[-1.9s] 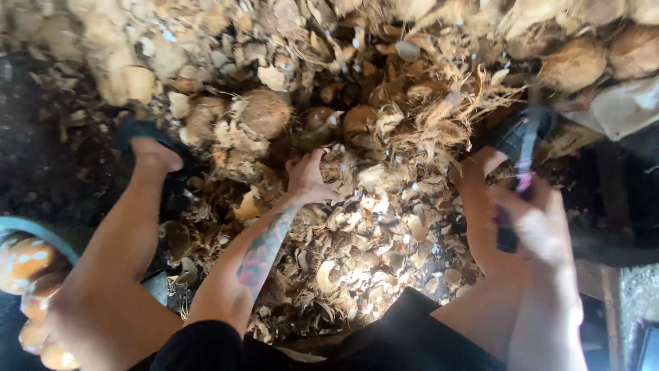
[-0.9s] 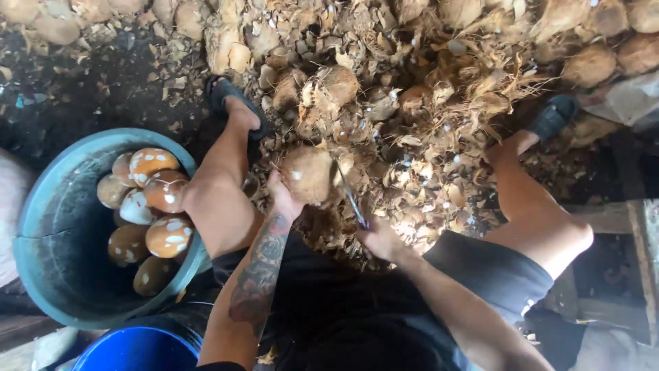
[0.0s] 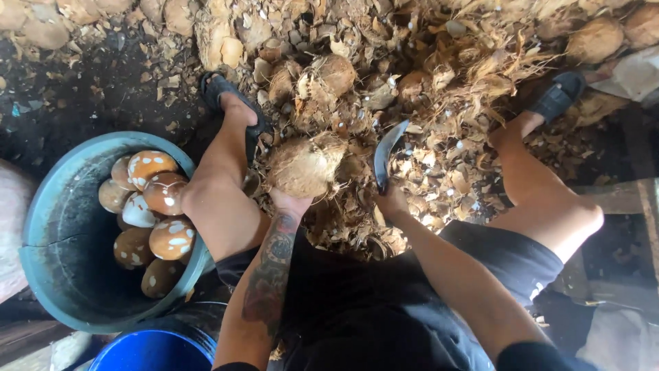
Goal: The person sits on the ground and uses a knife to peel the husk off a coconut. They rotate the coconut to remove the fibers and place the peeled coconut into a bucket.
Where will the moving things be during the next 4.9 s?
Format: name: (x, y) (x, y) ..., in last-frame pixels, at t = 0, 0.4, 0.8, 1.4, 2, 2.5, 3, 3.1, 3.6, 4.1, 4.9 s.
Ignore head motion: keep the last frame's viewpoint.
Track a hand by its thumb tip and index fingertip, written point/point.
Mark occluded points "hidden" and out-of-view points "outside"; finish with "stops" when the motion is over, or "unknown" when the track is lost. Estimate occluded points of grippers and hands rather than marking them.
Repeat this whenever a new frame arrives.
curved machete knife: (384, 160) (390, 156) hidden hidden (389, 196) stops
coconut being peeled: (306, 167) (313, 168) (344, 180) (338, 207) (348, 185) (360, 188) (323, 158) (320, 167) (318, 166) (322, 173) (303, 153)
clump of coconut husk fibers: hidden hidden hidden hidden (303, 128) (391, 123) (528, 23) (488, 42) (488, 55) stops
left hand: (283, 169)/(303, 160) (289, 167)/(309, 158) (322, 174)/(331, 155) (351, 217)/(364, 174) (355, 207)/(346, 170) (371, 194)/(381, 156) (305, 139)/(337, 128) (305, 128)/(336, 121) (283, 141)/(313, 139) (293, 159)/(323, 157) (281, 141)/(293, 136)
right hand: (366, 199)/(376, 193) (347, 176)/(364, 145) (348, 136)/(351, 151) (393, 113)/(376, 159) (344, 160)/(341, 137) (414, 102)/(394, 120) (511, 30)/(527, 30) (486, 57)/(492, 56) (407, 104)/(396, 79) (345, 198)/(343, 188) (453, 111)/(466, 80)

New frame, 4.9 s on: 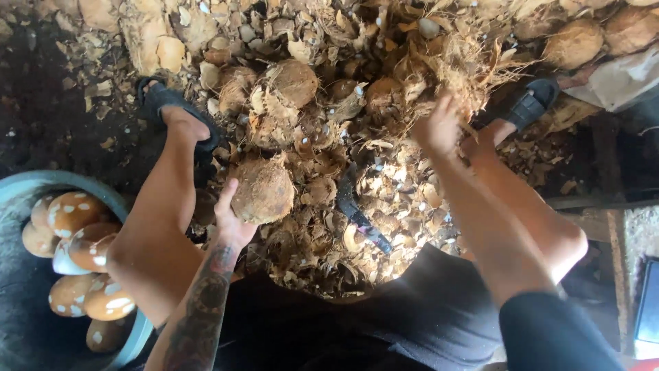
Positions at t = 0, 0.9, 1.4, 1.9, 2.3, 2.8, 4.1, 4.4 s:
curved machete knife: (355, 211) (354, 201) (365, 195) (322, 261) (333, 278) (325, 266) (349, 254) (361, 296)
coconut being peeled: (262, 190) (281, 213) (262, 203) (273, 210) (274, 209) (279, 213) (273, 217) (276, 211)
left hand: (234, 181)/(250, 168) (249, 196)/(273, 191) (220, 190)/(256, 169) (243, 193)/(265, 189) (245, 193)/(267, 188) (254, 195)/(276, 192) (237, 197)/(261, 188) (246, 194)/(265, 182)
right hand: (424, 132)/(438, 98) (362, 243)/(364, 214) (354, 222)/(357, 205) (332, 296)/(338, 303) (333, 311)/(329, 294) (331, 299)/(336, 290) (344, 286)/(346, 294) (335, 291)/(340, 305)

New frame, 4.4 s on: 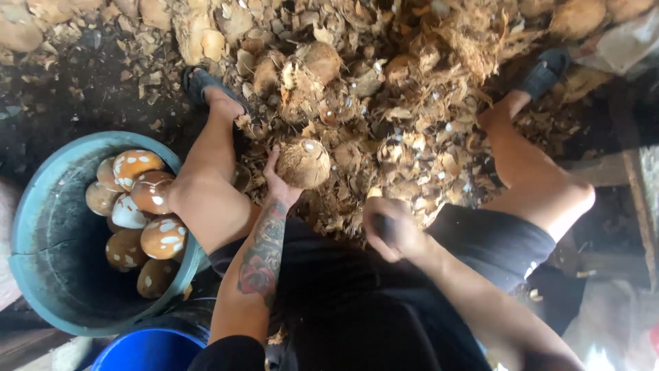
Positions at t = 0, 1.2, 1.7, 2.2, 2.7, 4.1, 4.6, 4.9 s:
curved machete knife: (385, 225) (352, 198) (371, 201) (505, 189) (377, 171) (351, 196) (382, 227) (367, 172)
left hand: (279, 143)/(294, 141) (273, 146)/(293, 135) (282, 148)/(291, 141) (279, 147)/(300, 146) (276, 147)/(297, 143) (264, 145)/(292, 139) (277, 145)/(301, 143) (269, 144)/(300, 141)
right hand: (360, 222)/(366, 235) (355, 230)/(363, 241) (360, 220)/(365, 228) (378, 237)/(385, 232) (370, 210)/(376, 218) (358, 226)/(368, 237) (357, 238)/(364, 222) (358, 216)/(366, 215)

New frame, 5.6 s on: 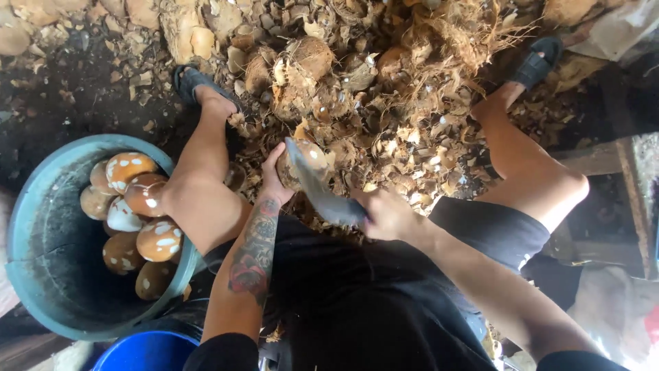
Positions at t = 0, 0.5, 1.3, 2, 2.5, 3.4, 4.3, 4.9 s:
curved machete knife: (324, 196) (409, 198) (342, 186) (363, 173) (347, 196) (408, 248) (356, 177) (341, 181)
left hand: (281, 142)/(296, 145) (283, 147)/(294, 147) (275, 145)/(288, 139) (260, 141)/(283, 136) (265, 143)/(279, 142) (265, 139)/(289, 135) (276, 139)/(292, 138) (278, 142)/(298, 139)
right hand: (363, 218)/(356, 212) (346, 225)/(352, 222) (351, 221)/(356, 224) (364, 201)/(368, 199) (343, 216)/(349, 215) (352, 217)/(356, 218) (358, 211)/(361, 218) (349, 227)/(356, 239)

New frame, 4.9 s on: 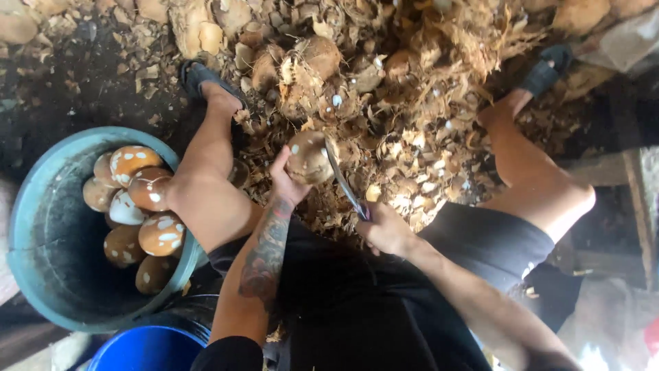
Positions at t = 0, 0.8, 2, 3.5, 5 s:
curved machete knife: (347, 185) (437, 199) (342, 194) (350, 223) (380, 211)
coconut being peeled: (311, 157) (306, 169) (298, 165) (288, 155) (296, 155)
left hand: (284, 145)/(304, 143) (287, 144)/(298, 150) (277, 143)/(291, 147) (255, 147)/(279, 138) (265, 143)/(285, 141)
right hand: (355, 232)/(362, 243) (355, 226)/(381, 171) (351, 226)/(352, 218) (351, 262)/(354, 263) (364, 223)/(364, 220)

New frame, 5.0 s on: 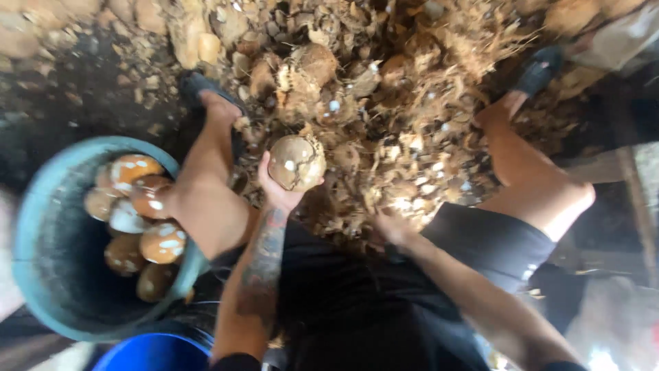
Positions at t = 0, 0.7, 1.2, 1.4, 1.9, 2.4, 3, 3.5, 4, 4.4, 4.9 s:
curved machete knife: (379, 218) (349, 199) (349, 204) (339, 199) (454, 200) (380, 186) (438, 201) (333, 200) (330, 201) (431, 222) (345, 201)
left hand: (266, 151)/(286, 149) (276, 155)/(290, 151) (279, 156)/(291, 155) (272, 149)/(290, 145) (278, 148)/(287, 156) (277, 152)/(291, 152) (279, 155)/(294, 155) (268, 155)/(292, 151) (256, 147)/(270, 140) (274, 152)/(285, 151) (282, 151)/(296, 147)
right hand: (363, 230)/(363, 228) (354, 242)/(353, 239) (349, 234)/(354, 239) (358, 243)/(363, 239) (348, 237)/(350, 243) (366, 232)/(369, 233) (362, 226)/(364, 224) (350, 249)/(356, 256) (347, 251)/(341, 248) (350, 248)/(347, 243) (346, 254)/(347, 255)

